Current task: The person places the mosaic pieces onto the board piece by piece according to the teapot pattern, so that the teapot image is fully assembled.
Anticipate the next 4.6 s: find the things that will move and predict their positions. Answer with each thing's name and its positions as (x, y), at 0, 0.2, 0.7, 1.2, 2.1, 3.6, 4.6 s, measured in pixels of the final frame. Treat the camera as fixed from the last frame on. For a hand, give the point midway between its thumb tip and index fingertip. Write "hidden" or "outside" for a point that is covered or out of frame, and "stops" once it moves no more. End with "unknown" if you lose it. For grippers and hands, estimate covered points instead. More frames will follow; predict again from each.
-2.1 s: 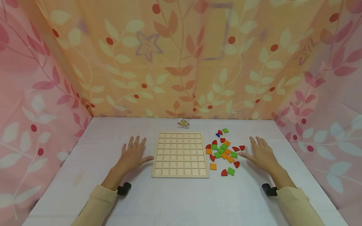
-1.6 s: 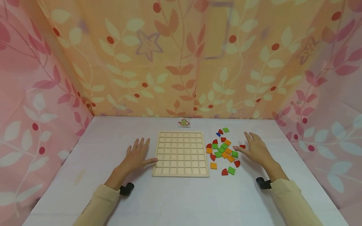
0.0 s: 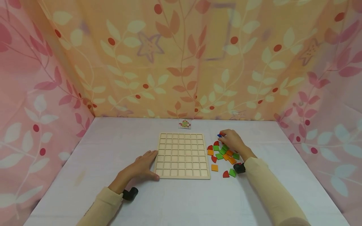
blue semicircle mosaic piece: (219, 136) (219, 135) (219, 135) (219, 136) (214, 135) (183, 134) (180, 137)
right hand: (219, 137) (218, 137) (218, 137) (218, 138) (214, 136) (181, 136) (179, 136)

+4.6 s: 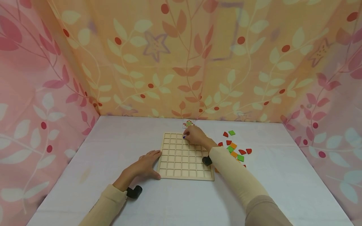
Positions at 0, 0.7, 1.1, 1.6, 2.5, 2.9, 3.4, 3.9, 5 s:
right hand: (184, 137) (206, 132) (216, 131) (222, 133) (223, 136) (224, 136) (224, 137) (224, 137) (221, 136)

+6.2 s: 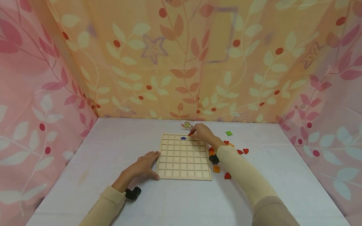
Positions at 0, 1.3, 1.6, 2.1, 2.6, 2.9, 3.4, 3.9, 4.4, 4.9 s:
red quarter-circle mosaic piece: (190, 134) (177, 142) stops
right hand: (190, 135) (175, 143) (176, 143) (180, 140) (195, 139) (202, 139) (216, 139) (228, 145) stops

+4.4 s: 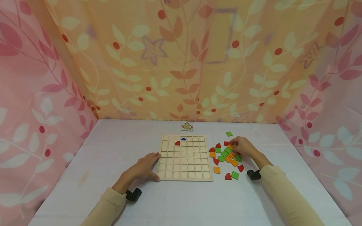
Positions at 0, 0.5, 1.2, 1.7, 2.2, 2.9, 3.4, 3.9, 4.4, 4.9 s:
orange square mosaic piece: (231, 147) (231, 146) (230, 144) (220, 140) (211, 137) (196, 139) (189, 141) (185, 142) stops
right hand: (230, 148) (230, 147) (229, 145) (219, 141) (210, 139) (195, 140) (186, 143) (182, 144) stops

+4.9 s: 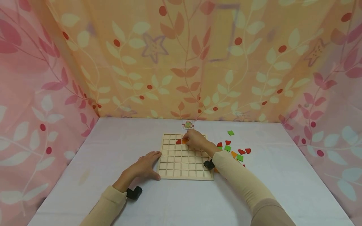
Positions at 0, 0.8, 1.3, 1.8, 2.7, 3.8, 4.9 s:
red quarter-circle mosaic piece: (242, 152) (242, 152) (242, 152) (242, 152) (241, 151) (241, 150) (230, 141)
right hand: (184, 142) (200, 139) (216, 139) (235, 144) (239, 153) (239, 153) (227, 143)

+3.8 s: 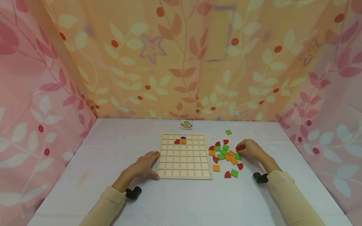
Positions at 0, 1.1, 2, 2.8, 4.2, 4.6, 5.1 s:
red quarter-circle mosaic piece: (239, 149) (228, 140) (206, 136) (193, 137) (189, 142) stops
right hand: (237, 152) (225, 143) (203, 138) (191, 141) (197, 133) (207, 127) (218, 125)

